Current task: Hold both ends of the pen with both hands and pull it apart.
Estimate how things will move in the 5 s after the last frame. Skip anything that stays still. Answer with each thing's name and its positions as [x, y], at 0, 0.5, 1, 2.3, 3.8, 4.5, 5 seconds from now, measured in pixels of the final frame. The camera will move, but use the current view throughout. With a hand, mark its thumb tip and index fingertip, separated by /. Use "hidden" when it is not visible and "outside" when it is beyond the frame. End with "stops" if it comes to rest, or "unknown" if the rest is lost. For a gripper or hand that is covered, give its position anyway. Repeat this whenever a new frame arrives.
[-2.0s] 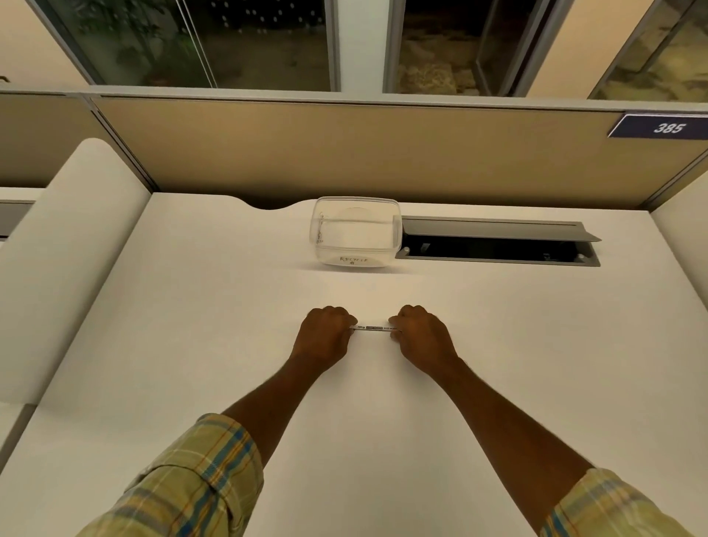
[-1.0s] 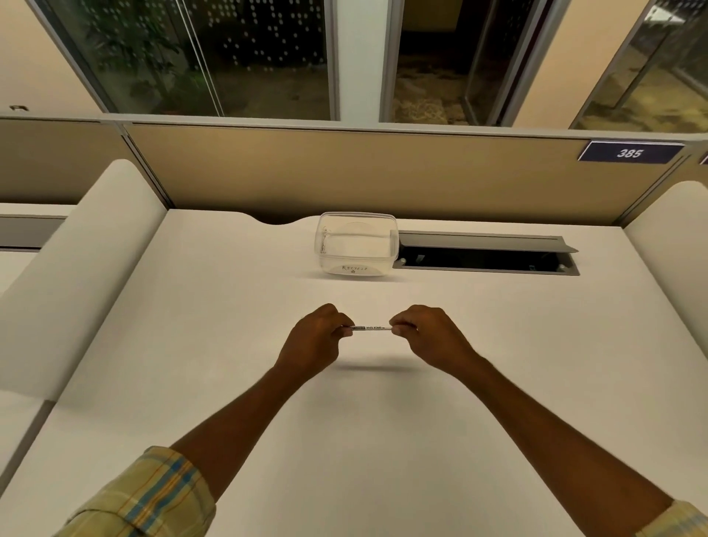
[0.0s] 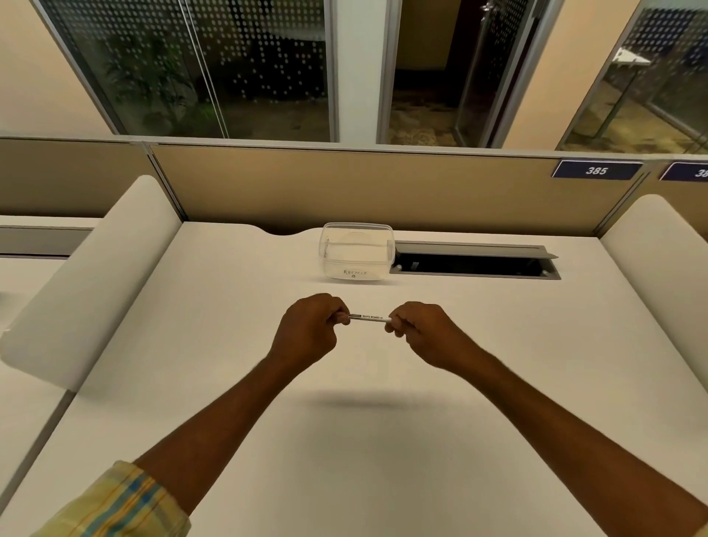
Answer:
left hand: [336, 315]/[344, 321] [338, 322]/[348, 339] [334, 315]/[342, 319] stops
right hand: [403, 323]/[393, 334] [417, 329]/[402, 338] [400, 319]/[396, 339] [393, 317]/[393, 338] [399, 314]/[397, 319] [400, 316]/[397, 316] [397, 308]/[396, 335]

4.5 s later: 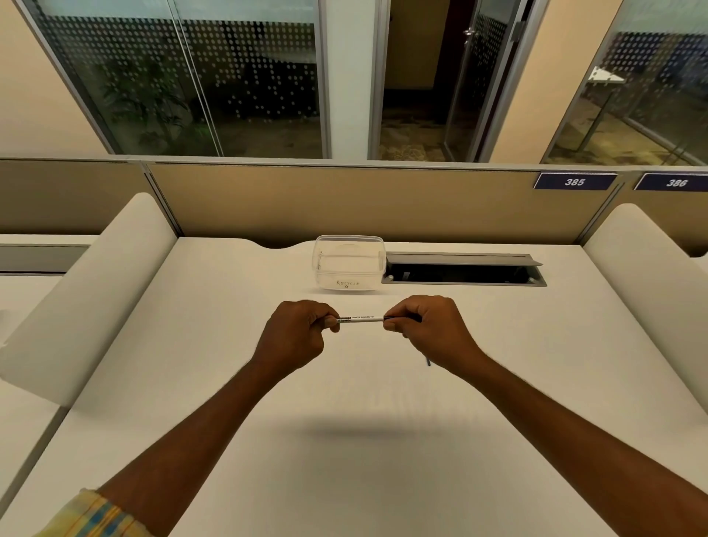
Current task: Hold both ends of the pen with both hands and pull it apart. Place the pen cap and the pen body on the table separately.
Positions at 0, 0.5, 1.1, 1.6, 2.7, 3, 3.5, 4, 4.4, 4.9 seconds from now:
clear pen body: [356, 320] [357, 325] [354, 323] [354, 324] [353, 332] [331, 332] [333, 329] [334, 339] [331, 342] [328, 343]
left hand: [324, 316]/[334, 328] [324, 321]/[333, 330] [321, 320]/[331, 329] [319, 323]/[330, 331] [315, 332]/[327, 343] [299, 333]/[308, 346] [310, 336]/[319, 343] [313, 344]/[321, 351] [310, 347]/[319, 352] [308, 348]/[316, 353]
right hand: [389, 322]/[387, 321] [387, 313]/[386, 340] [384, 321]/[383, 328] [387, 322]/[385, 340] [394, 333]/[385, 343] [411, 329]/[398, 335] [391, 339]/[387, 331] [400, 325]/[393, 325] [396, 329]/[394, 326] [399, 334]/[397, 323]

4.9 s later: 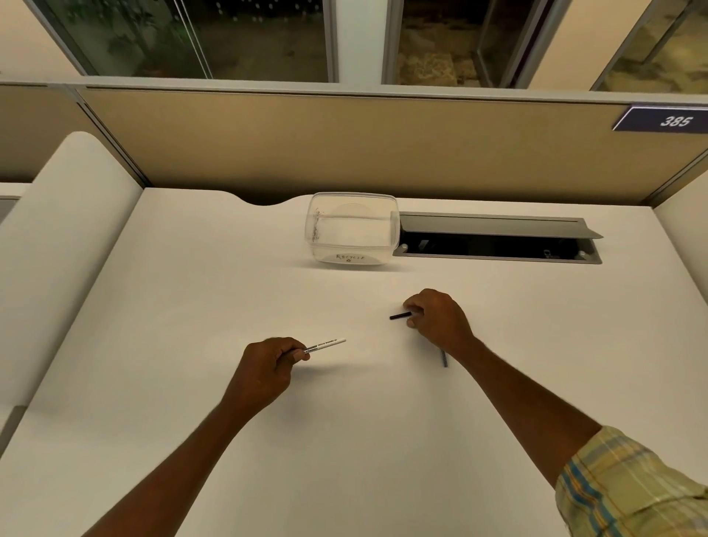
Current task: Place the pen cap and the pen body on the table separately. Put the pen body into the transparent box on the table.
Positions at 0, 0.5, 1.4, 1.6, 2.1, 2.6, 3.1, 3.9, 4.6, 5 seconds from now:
clear pen body: [321, 347] [324, 355] [333, 358] [341, 363] [347, 362] [343, 359] [309, 367] [275, 390] [270, 375] [269, 357]
blue ink cartridge: hidden hidden hidden hidden hidden [351, 368] [323, 384] [317, 363] [312, 357] [316, 342]
left hand: [296, 353]/[306, 360] [307, 361]/[310, 358] [346, 364]/[340, 365] [350, 363]/[346, 365] [354, 359]/[351, 359] [346, 356]/[341, 357] [311, 363]/[308, 368] [258, 391]/[253, 401] [248, 376]/[253, 378] [247, 363]/[257, 367]
right hand: [410, 325]/[409, 310] [417, 329]/[414, 326] [411, 373]/[407, 370] [411, 373]/[406, 371] [409, 377]/[406, 375] [408, 380]/[400, 378] [392, 384]/[383, 384] [343, 357]/[340, 352] [354, 360]/[344, 359] [343, 346]/[345, 344]

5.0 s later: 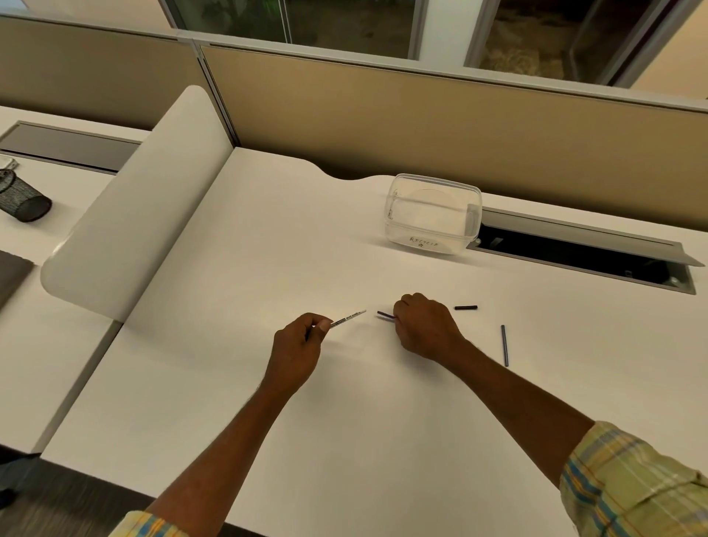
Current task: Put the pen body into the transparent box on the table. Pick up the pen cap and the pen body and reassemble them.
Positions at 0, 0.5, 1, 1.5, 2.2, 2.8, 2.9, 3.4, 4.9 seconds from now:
clear pen body: [344, 320] [369, 316] [372, 298] [376, 298] [389, 324] [419, 354] [418, 360] [419, 371] [430, 362]
blue ink cartridge: [387, 316] [425, 222] [422, 209] [429, 223] stops
blue ink cartridge: [504, 345] [504, 345] [504, 345] [504, 345] [504, 345] [507, 332] [504, 333] [504, 335] [475, 338]
left hand: [324, 322]/[332, 327] [339, 321]/[357, 322] [351, 316]/[359, 314] [356, 316]/[362, 312] [367, 346]/[373, 343] [392, 378]/[400, 374] [392, 383]/[400, 378] [393, 395]/[400, 390] [397, 381]/[408, 381]
right hand: [408, 325]/[410, 323] [441, 230]/[438, 236] [438, 213]/[437, 217] [434, 217]/[436, 218] [498, 282]/[502, 288] [500, 343]/[510, 348] [503, 345]/[511, 347] [508, 345]/[512, 349] [478, 339]/[472, 339]

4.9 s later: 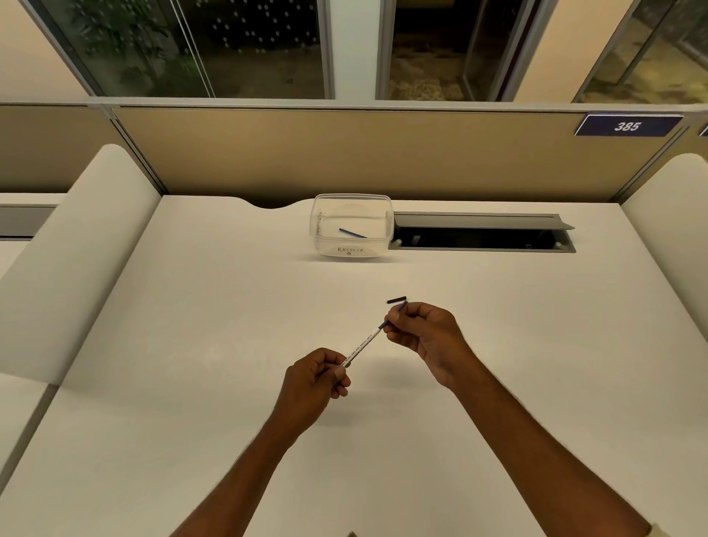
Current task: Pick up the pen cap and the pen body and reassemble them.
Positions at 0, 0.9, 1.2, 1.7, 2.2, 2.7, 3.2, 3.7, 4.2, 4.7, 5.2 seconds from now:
clear pen body: [361, 348] [356, 336] [350, 331] [339, 327] [338, 327] [340, 335] [343, 349] [345, 353] [344, 354] [353, 355] [355, 352]
black pen cap: [396, 300] [396, 300] [396, 300] [396, 300] [392, 296] [385, 302] [373, 325] [373, 333] [382, 340] [387, 349] [390, 352]
left hand: [334, 372]/[344, 369] [336, 360]/[342, 356] [330, 356]/[337, 350] [319, 352]/[326, 347] [317, 351]/[324, 347] [315, 359]/[325, 355] [317, 374]/[328, 371] [318, 377]/[329, 376] [313, 368]/[324, 366] [320, 360]/[331, 363] [315, 354]/[327, 359]
right hand: [394, 317]/[390, 319] [375, 329]/[371, 318] [403, 308]/[402, 302] [406, 305]/[403, 298] [404, 300]/[399, 298] [400, 304]/[396, 297] [390, 326]/[387, 319] [390, 334]/[385, 329] [395, 341]/[391, 337] [396, 352]/[392, 350] [397, 356]/[391, 357]

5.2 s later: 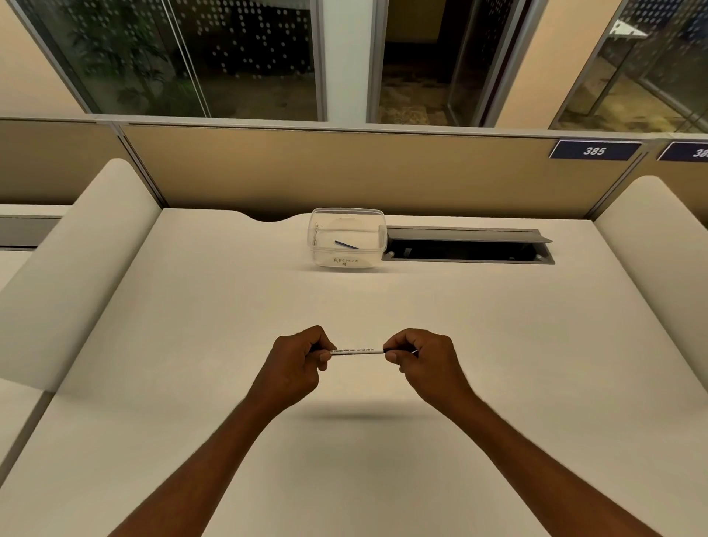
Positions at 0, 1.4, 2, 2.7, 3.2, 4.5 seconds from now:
clear pen body: [354, 351] [360, 337] [356, 330] stops
black pen cap: [387, 351] hidden [391, 331] [391, 333] [391, 335] hidden
left hand: [316, 354]/[328, 358] [317, 340]/[334, 343] [314, 333]/[329, 338] stops
right hand: [394, 355]/[389, 355] [403, 338]/[398, 347] [393, 337]/[391, 332] [402, 332]/[394, 343] [398, 334]/[396, 338] [403, 336]/[400, 349]

